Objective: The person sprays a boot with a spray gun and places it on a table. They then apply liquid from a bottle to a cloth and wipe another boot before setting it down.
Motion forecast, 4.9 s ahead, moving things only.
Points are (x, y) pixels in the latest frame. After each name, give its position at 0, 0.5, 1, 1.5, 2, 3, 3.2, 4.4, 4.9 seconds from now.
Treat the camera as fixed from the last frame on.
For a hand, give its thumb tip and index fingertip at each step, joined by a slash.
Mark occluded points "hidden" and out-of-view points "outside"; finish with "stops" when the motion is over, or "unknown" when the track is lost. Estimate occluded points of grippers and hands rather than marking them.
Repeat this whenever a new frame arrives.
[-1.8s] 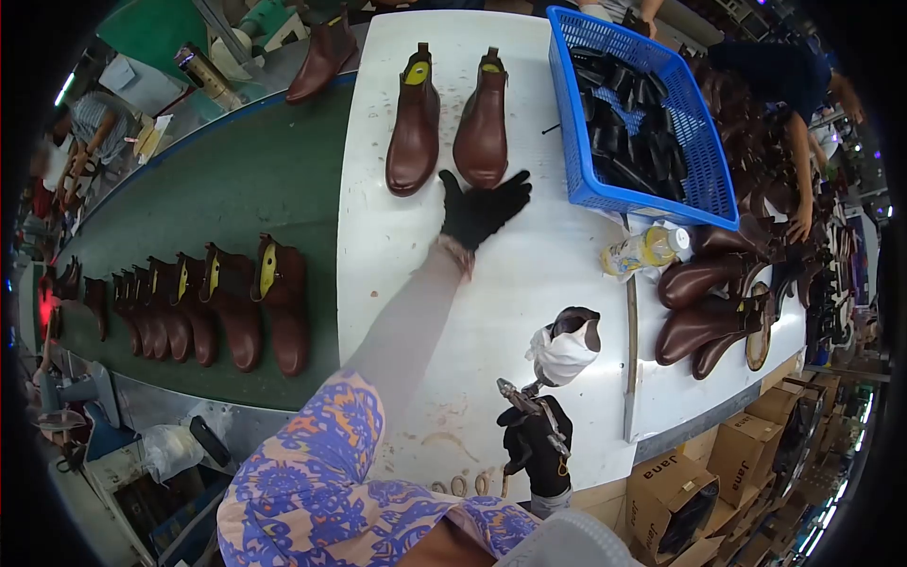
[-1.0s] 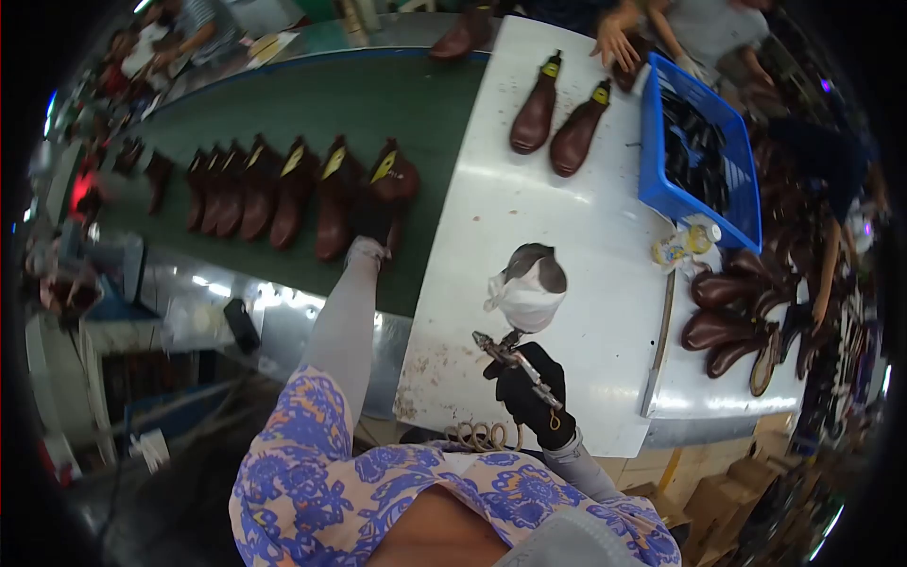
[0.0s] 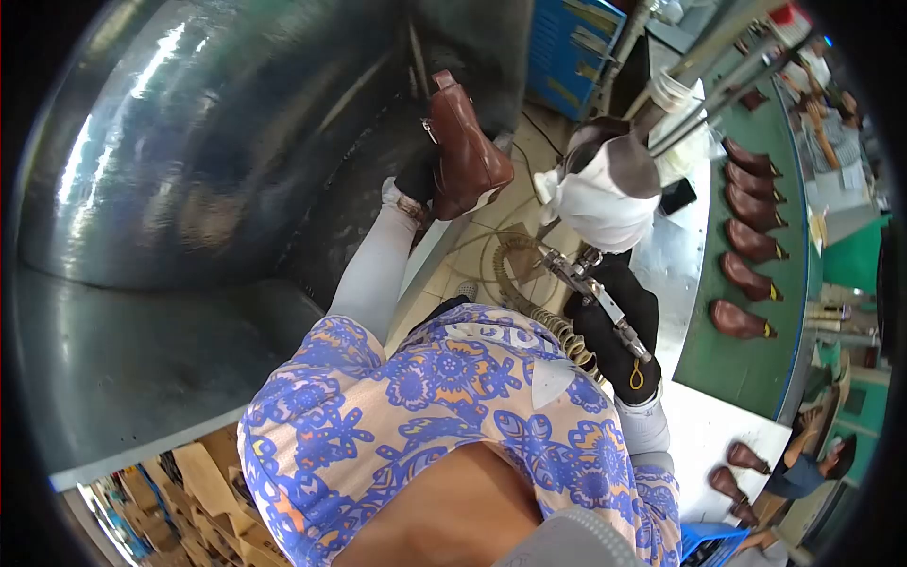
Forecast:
spray gun with cloth-wrapped cup: (590, 269) (585, 219) (580, 238) (586, 239) (603, 174) (610, 173) (574, 169) (559, 141) (555, 146)
brown leather ankle boot: (463, 150) (456, 145) (464, 148) (464, 150) (475, 126) (452, 99) (434, 76) (407, 44) (422, 36)
left hand: (443, 143)/(454, 133) (436, 144)/(449, 137) (449, 153)/(459, 143) (455, 157)/(465, 147) (477, 120)/(508, 121) (420, 95)/(438, 80) (393, 80)/(407, 63) (378, 58)/(398, 42) (372, 52)/(394, 33)
right hand: (576, 314)/(585, 297) (571, 256)/(579, 244) (571, 274)/(582, 259) (574, 280)/(584, 262) (595, 201)/(584, 189) (611, 194)/(588, 190) (569, 203)/(565, 195) (552, 161)/(547, 171) (555, 170)/(548, 163)

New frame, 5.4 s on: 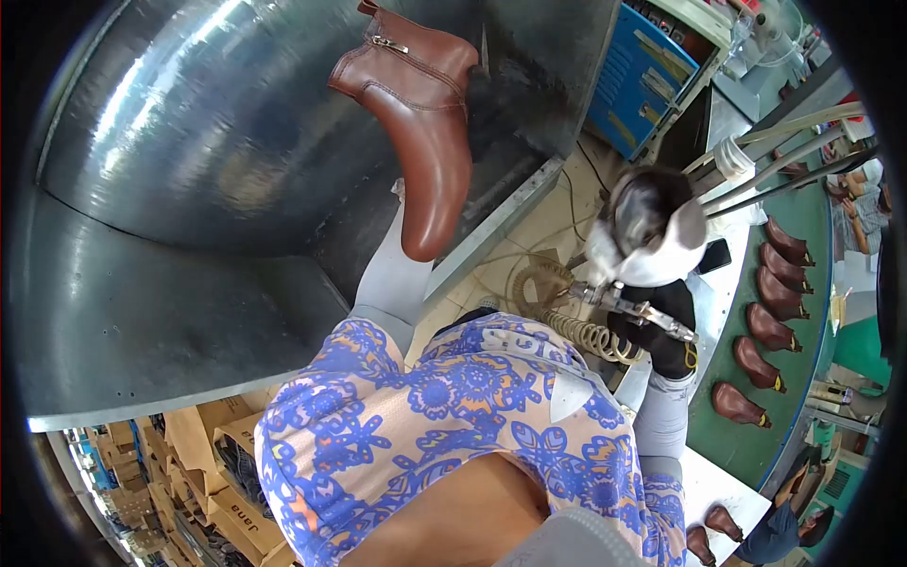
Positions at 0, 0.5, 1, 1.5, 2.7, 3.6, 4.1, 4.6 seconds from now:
spray gun with cloth-wrapped cup: (625, 291) (650, 261) (615, 264) (632, 270) (707, 409) (664, 546) (681, 527) (706, 502)
brown leather ankle boot: (422, 120) (434, 128) (415, 82) (426, 74) (727, 239) (738, 511) (702, 555) (702, 555)
brown leather ankle boot: (738, 405) (738, 405) (738, 405) (738, 405) (738, 405) (738, 405) (738, 405) (749, 355)
left hand: (392, 90)/(442, 65) (389, 76)/(434, 51) (331, 47)/(352, 29) (336, 37)/(353, 19) (643, 138)/(672, 142) (703, 455)/(669, 496) (738, 379)/(743, 359) (752, 357)/(746, 354)
right hand: (633, 325)/(627, 295) (637, 294)/(643, 276) (605, 309)/(620, 286) (622, 307)/(628, 285) (692, 417)/(690, 406) (665, 550)/(659, 535) (679, 528)/(674, 519) (701, 503)/(695, 494)

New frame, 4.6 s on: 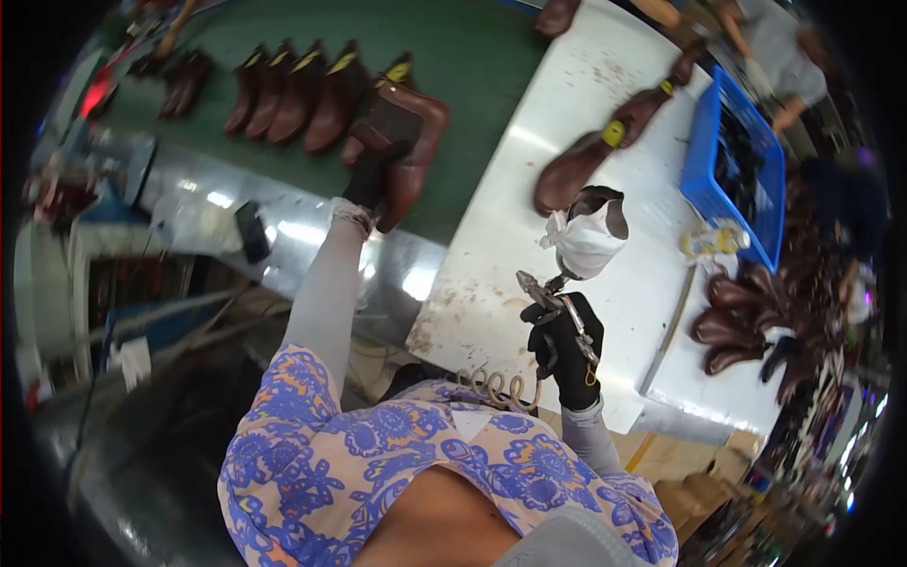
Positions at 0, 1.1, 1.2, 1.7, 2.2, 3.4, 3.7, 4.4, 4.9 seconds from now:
spray gun with cloth-wrapped cup: (561, 289) (525, 563) outside (417, 544) (408, 538) (305, 466) (368, 532) (366, 535) (327, 519)
brown leather ankle boot: (401, 146) (335, 564) (326, 561) (283, 492) (282, 464) outside outside outside outside
left hand: (401, 147)/(403, 144) outside/(317, 554) outside/(311, 549) (303, 497)/(293, 486) (331, 477)/(319, 458) outside/(278, 547) outside outside outside
right hand: (554, 313)/(544, 309) (572, 552)/(557, 547) (547, 565)/(530, 563) (471, 555)/(452, 531) (458, 543)/(436, 531) (347, 490)/(327, 476) (407, 539)/(389, 528) (401, 542)/(393, 529) (363, 531)/(354, 513)

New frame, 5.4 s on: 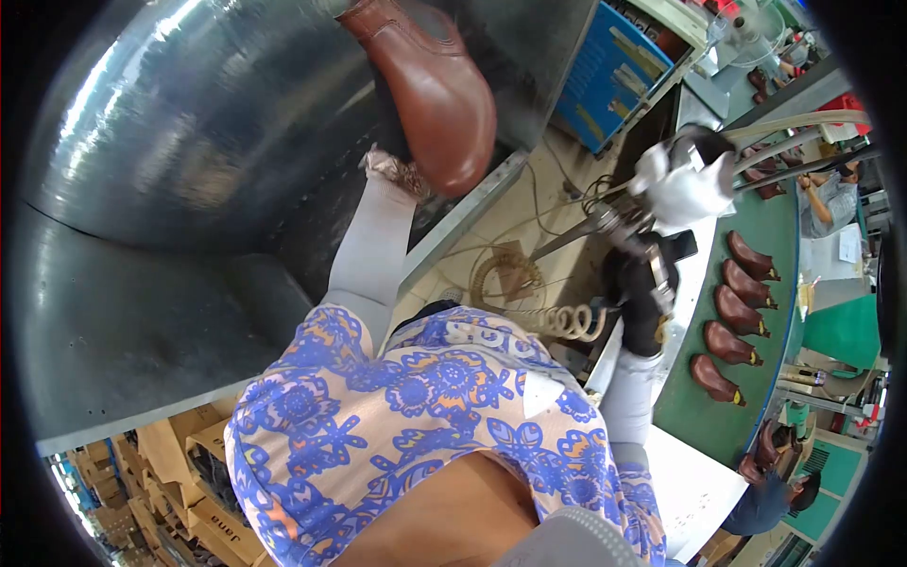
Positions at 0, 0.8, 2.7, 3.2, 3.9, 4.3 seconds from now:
spray gun with cloth-wrapped cup: (646, 231) (602, 271) (683, 554) (641, 543) (657, 520) (665, 524)
brown leather ankle boot: (437, 96) (435, 102) (718, 359) (688, 465) (735, 467) (735, 467)
brown leather ankle boot: (716, 380) (716, 380) (716, 380) (716, 380) (716, 380) (729, 347)
left hand: (380, 68)/(425, 48) (388, 55)/(417, 43) (786, 366)/(769, 379) (733, 464)/(707, 488) (702, 334)/(713, 320) (736, 368)/(740, 353)
right hand: (630, 255)/(628, 252) (591, 309)/(602, 288) (674, 559)/(670, 551) (639, 544)/(634, 537) (652, 522)/(652, 517) (660, 527)/(655, 522)

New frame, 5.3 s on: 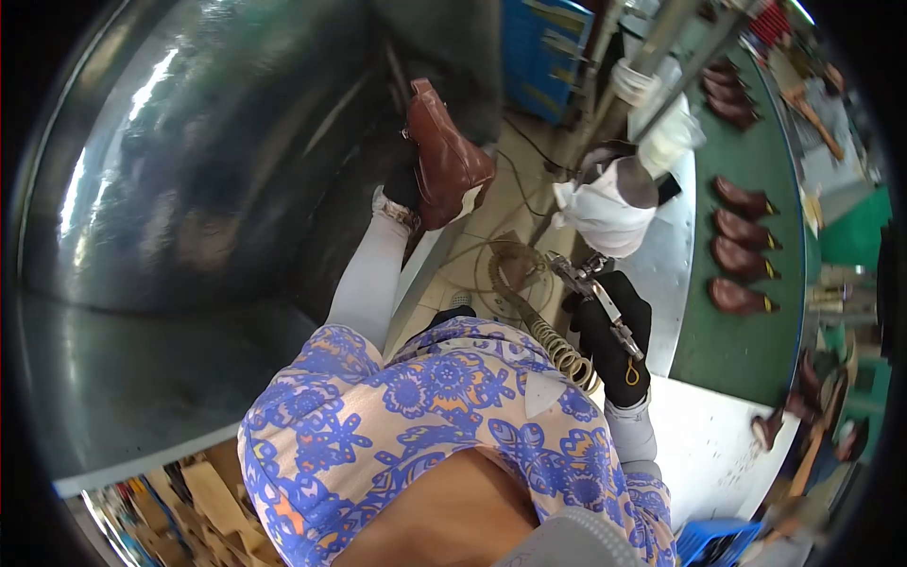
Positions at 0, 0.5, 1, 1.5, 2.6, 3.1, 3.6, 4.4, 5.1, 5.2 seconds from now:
spray gun with cloth-wrapped cup: (595, 272) (637, 309) (627, 288) (631, 288) (621, 249) (604, 277) (622, 264) (632, 230) (623, 253) (626, 235)
brown leather ankle boot: (448, 159) (505, 234) (501, 233) (510, 235) (556, 257) (499, 201) (500, 195) (501, 173) (491, 201) (496, 201)
left hand: (452, 168)/(445, 128) (467, 222)/(472, 208) (468, 224)/(478, 213) (481, 228)/(489, 215) (518, 237)/(545, 231) (456, 187)/(478, 173) (470, 184)/(477, 168) (460, 175)/(475, 154) (466, 161)/(487, 149) (468, 158)/(488, 148)
right hand: (577, 312)/(582, 303) (633, 332)/(638, 326) (619, 316)/(624, 306) (626, 318)/(630, 307) (611, 262)/(602, 257) (605, 296)/(601, 296) (618, 286)/(613, 289) (627, 250)/(618, 253) (627, 264)/(619, 259) (626, 256)/(622, 254)

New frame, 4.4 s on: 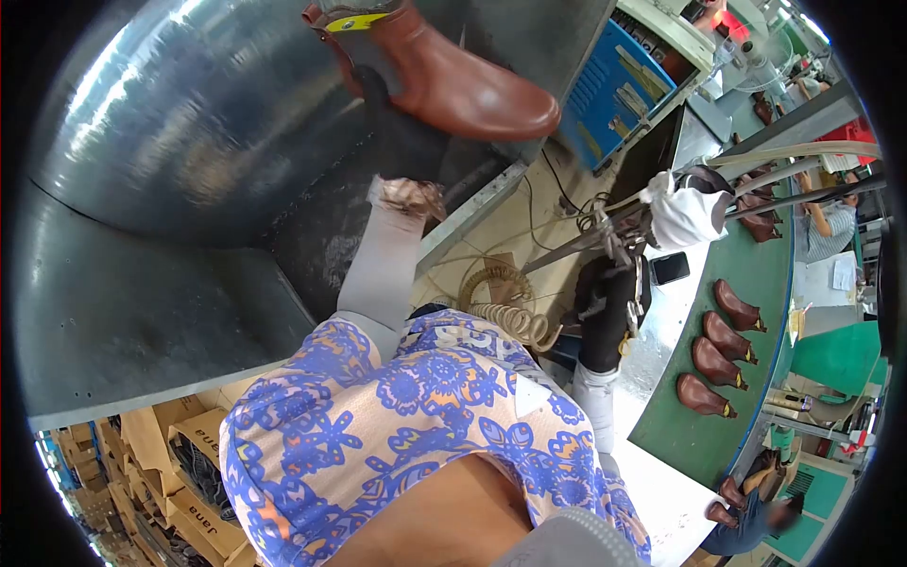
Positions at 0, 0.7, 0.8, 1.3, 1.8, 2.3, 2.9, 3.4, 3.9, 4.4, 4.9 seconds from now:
spray gun with cloth-wrapped cup: (638, 238) (605, 273) (624, 243) (586, 271) (611, 272) (638, 322) (677, 511) (617, 545) (634, 527) (649, 505) (681, 439)
brown leather ankle boot: (437, 78) (413, 120) (421, 120) (442, 85) (469, 75) (577, 89) (672, 383) (670, 513) (694, 508) stops
brown leather ankle boot: (703, 397) (703, 397) (703, 397) (703, 397) (703, 397) (703, 397) (703, 397) (703, 397) (703, 397) (702, 396) (633, 288)
left hand: (363, 71)/(408, 44) (386, 52)/(433, 41) (387, 48)/(434, 38) (375, 17)/outside outside (538, 6)/(586, 2) (702, 363)/(700, 377) (695, 503)/(678, 520) (650, 480)/(633, 493) (708, 408)/(720, 394) (649, 284)/(656, 284)
right hand: (616, 269)/(599, 264) (603, 297)/(595, 279) (609, 278)/(606, 269) (576, 307)/(589, 289) (585, 312)/(601, 295) (606, 353)/(622, 340) (669, 515)/(664, 506) (617, 544)/(613, 538) (634, 528)/(625, 522) (646, 507)/(641, 500) (667, 449)/(663, 441)

